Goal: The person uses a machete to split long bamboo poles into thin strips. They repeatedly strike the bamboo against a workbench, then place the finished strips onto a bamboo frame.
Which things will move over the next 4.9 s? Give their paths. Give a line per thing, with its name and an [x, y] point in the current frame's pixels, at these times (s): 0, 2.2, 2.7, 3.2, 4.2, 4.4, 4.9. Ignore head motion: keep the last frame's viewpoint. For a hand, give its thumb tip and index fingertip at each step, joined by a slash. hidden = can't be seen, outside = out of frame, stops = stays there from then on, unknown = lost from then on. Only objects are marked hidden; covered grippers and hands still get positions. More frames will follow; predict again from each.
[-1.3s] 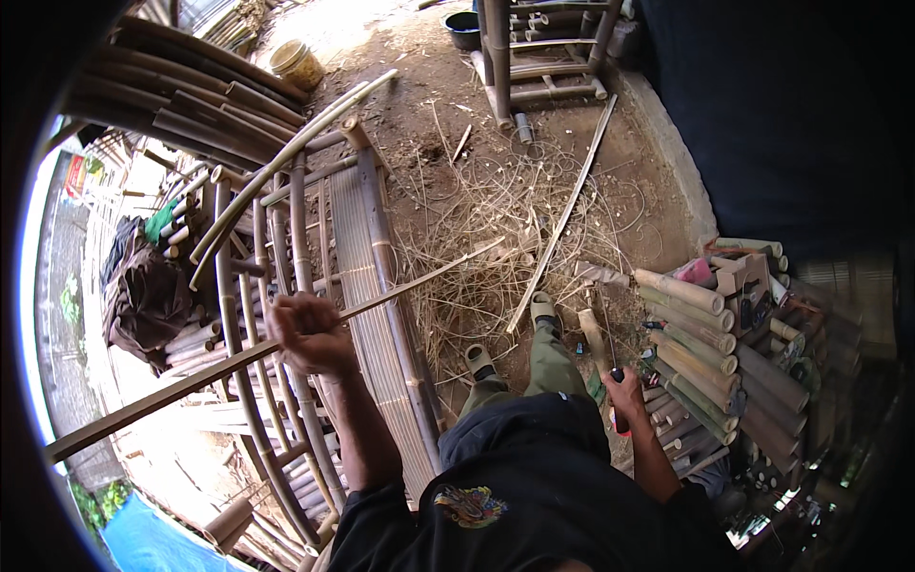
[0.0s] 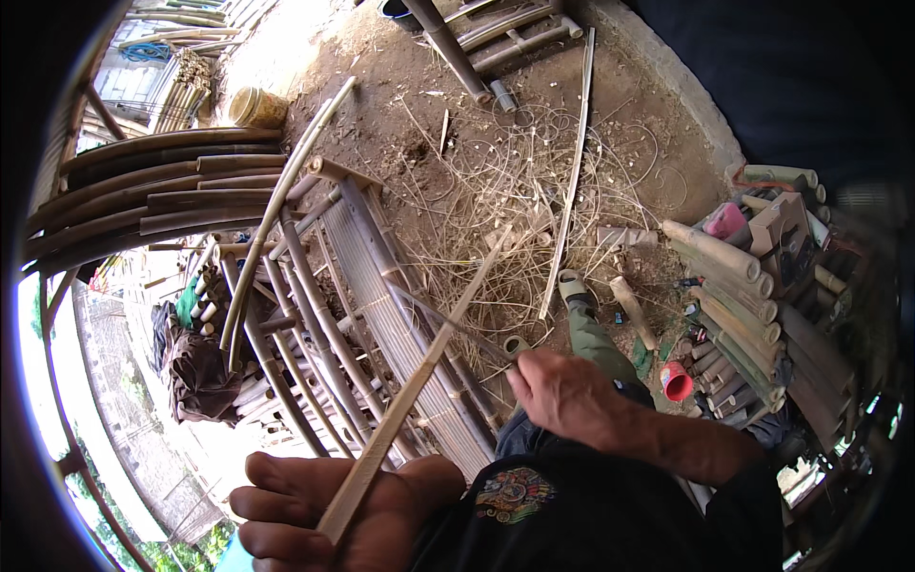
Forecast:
machete with wooden handle: [479, 340] [498, 225] [517, 230] [530, 233] [462, 250] [376, 333] [371, 421]
long thin bamboo strip: [393, 418] hidden hidden [453, 282] [478, 392] [403, 388] [355, 420]
right hand: [509, 382]/[517, 371] [514, 237]/[519, 233] [530, 241]/[536, 240] [534, 243]/[539, 241] [457, 288]/[470, 298] [411, 366]/[430, 330] [391, 444]/[414, 406]

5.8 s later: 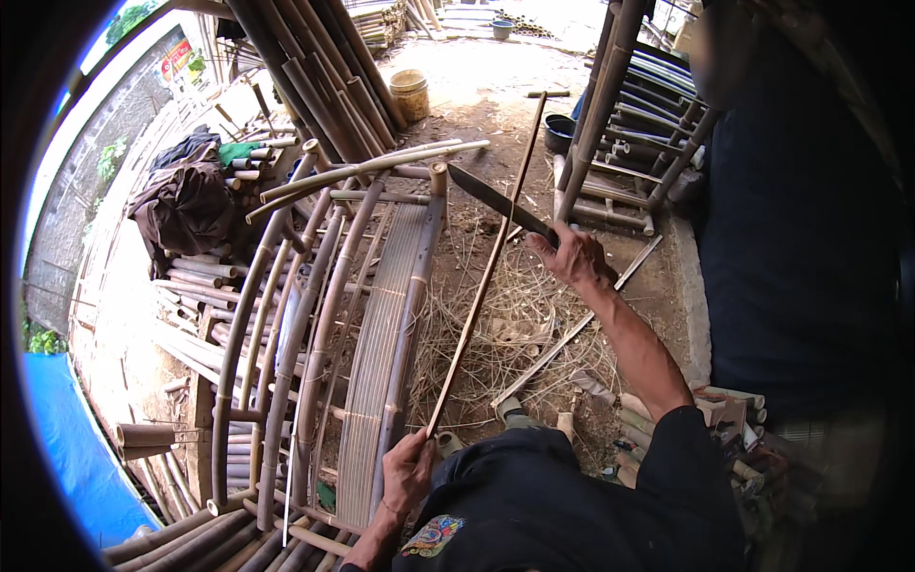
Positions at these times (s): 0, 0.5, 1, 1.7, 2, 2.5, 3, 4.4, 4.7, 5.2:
machete with wooden handle: [523, 217] [625, 146] [476, 299] [533, 238] [592, 178] [630, 172] [538, 255] [689, 222] [519, 328] [612, 225]
long thin bamboo strip: [473, 315] [465, 363] [482, 267] [502, 307] [522, 322] [519, 325] [497, 275] [504, 337] [540, 291] [555, 325]
left hand: [432, 444]/[433, 430] [386, 517]/[388, 516] [462, 337]/[469, 324] [472, 393]/[474, 374] [463, 440]/[469, 423] [409, 478]/[417, 475] [460, 341]/[474, 327] [420, 475]/[436, 468] [510, 359]/[516, 355] [489, 436]/[491, 426]
right hand: [530, 237]/[553, 240] [630, 162]/[637, 183] [490, 322]/[512, 306] [542, 265]/[553, 277] [604, 206]/[614, 217] [652, 184]/[654, 184] [549, 282]/[564, 285] [683, 210]/[676, 234] [536, 343]/[554, 326] [622, 251]/[627, 263]

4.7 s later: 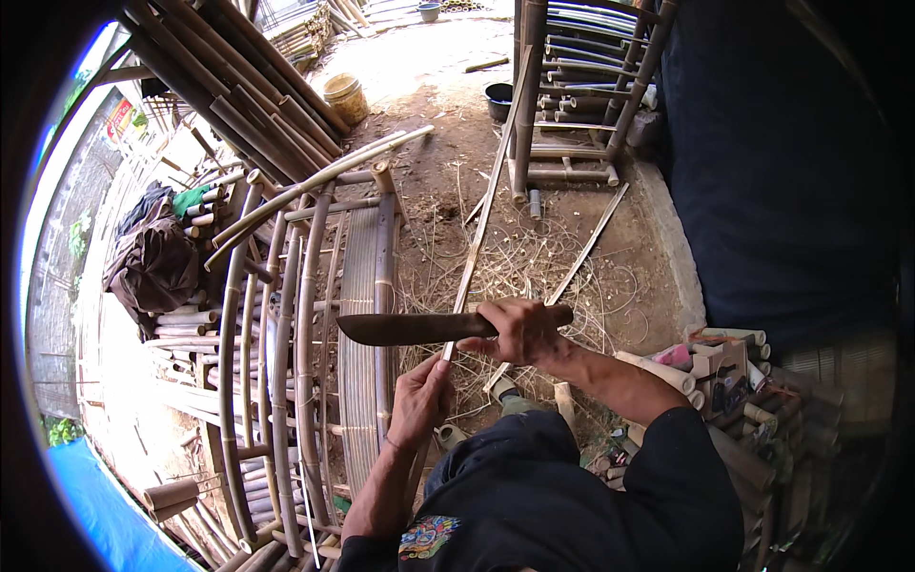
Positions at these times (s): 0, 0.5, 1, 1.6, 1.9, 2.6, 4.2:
machete with wooden handle: [450, 327] [538, 191] [663, 190] [476, 249] [487, 237] [441, 280] [542, 168]
long thin bamboo strip: [466, 283] [492, 315] [408, 311] [369, 331] [460, 261] [426, 288] [481, 306]
left hand: [445, 363]/[457, 355] [443, 443]/[448, 431] [349, 467]/[349, 469] [396, 325]/[386, 308] [389, 422]/[373, 401] [425, 401]/[417, 388] [406, 490]/[415, 499]
right hand: [468, 342]/[492, 316] [552, 218]/[568, 228] [663, 174]/[649, 195] [442, 253]/[440, 265] [467, 223]/[472, 234] [448, 299]/[480, 286] [555, 197]/[570, 187]

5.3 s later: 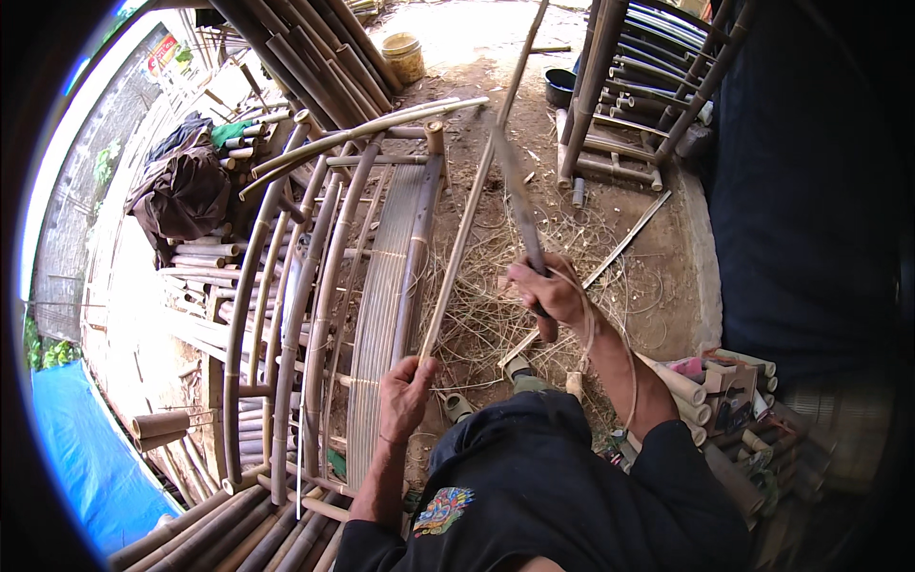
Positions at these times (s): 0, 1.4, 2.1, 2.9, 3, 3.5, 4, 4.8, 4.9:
machete with wooden handle: [528, 236] [479, 275] [561, 179] [643, 110] [663, 106] [741, 131] [487, 286] [590, 134] [589, 127]
long thin bamboo strip: [457, 257] [475, 241] [504, 260] [506, 287] [510, 290] [468, 294] [496, 237] [516, 273] [520, 277]
left hand: [432, 361]/[435, 370] [463, 328]/[463, 315] [438, 422]/[442, 411] [371, 463]/[366, 473] [363, 468]/[358, 477] [387, 440]/[388, 451] [477, 308]/[479, 302] [432, 452]/[441, 446] [427, 441]/[450, 430]
right hand: [514, 270]/[512, 281] [487, 297]/[517, 282] [560, 198]/[584, 206] [656, 132]/[671, 142] [675, 127]/[691, 137] [731, 119]/[742, 144] [495, 308]/[523, 295] [604, 167]/[618, 174] [606, 165]/[621, 173]

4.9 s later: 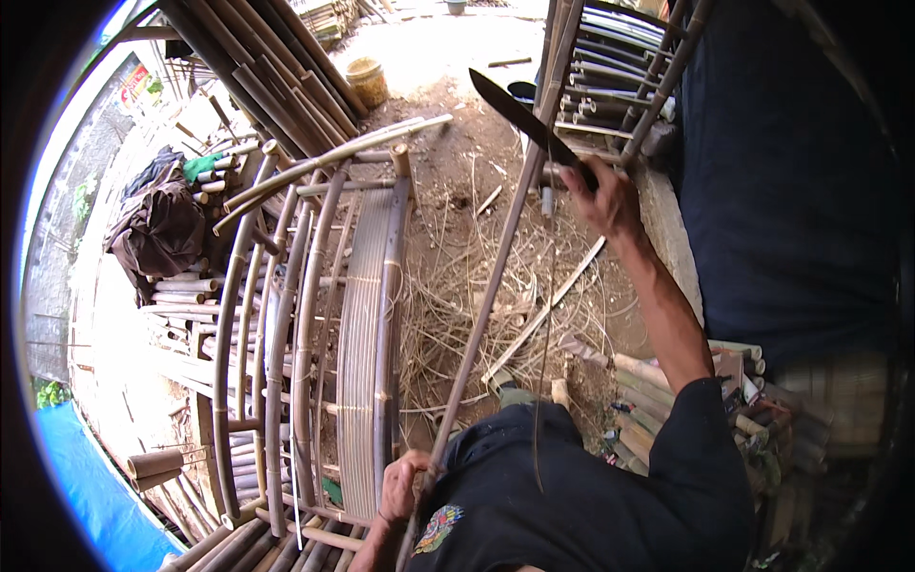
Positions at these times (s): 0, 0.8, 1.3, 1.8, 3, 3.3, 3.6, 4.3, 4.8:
machete with wooden handle: [545, 139] [546, 155] [625, 105] [654, 151] [601, 203] [635, 187] [606, 212] [514, 257] [610, 183]
long thin bamboo strip: [489, 293] [511, 231] [521, 256] [513, 257] [503, 294] [483, 317] [489, 307] [526, 225] [534, 274]
left hand: [413, 460]/[435, 449] [483, 321]/[486, 300] [427, 419]/[439, 411] [463, 385]/[468, 378] [390, 412]/[390, 405] [349, 425]/[347, 426] [356, 417]/[355, 419] [488, 290]/[490, 281] [458, 370]/[461, 366]
right hand: [563, 175]/[581, 181] [554, 196]/[561, 198] [638, 132]/[642, 145] [649, 151]/[648, 173] [602, 215]/[618, 233] [634, 199]/[650, 216] [613, 223]/[628, 225] [516, 272]/[542, 266] [616, 203]/[623, 219]

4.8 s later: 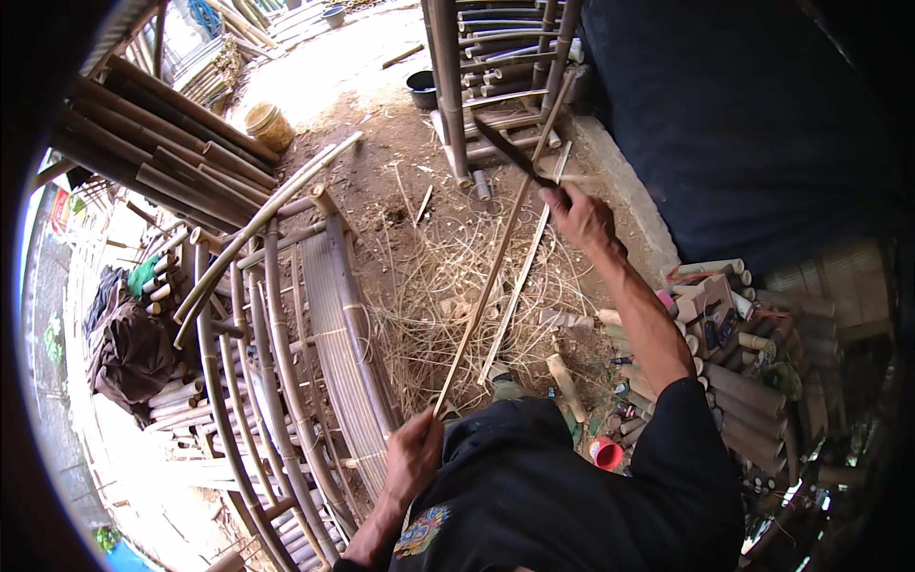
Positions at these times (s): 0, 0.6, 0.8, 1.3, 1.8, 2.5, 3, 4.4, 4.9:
machete with wooden handle: [532, 170] [582, 156] [643, 144] [478, 271] [561, 164] [600, 184] [623, 157] [483, 316] [325, 389]
long thin bamboo strip: [480, 300] [453, 343] [462, 341] [473, 247] [503, 289] [478, 328] [511, 326] hidden [290, 456]
left hand: [438, 424]/[441, 418] [374, 476]/[377, 473] [372, 480]/[373, 476] [450, 338]/[459, 334] [447, 422]/[449, 413] [393, 487]/[398, 485] [399, 491]/[398, 490] unknown
right hand: [545, 193]/[558, 201] [586, 176]/[600, 187] [640, 154]/[643, 178] [482, 289]/[506, 282] [567, 188]/[581, 205] [578, 180]/[590, 183] [604, 143]/[600, 158] [471, 327]/[479, 332] [302, 375]/[316, 377]

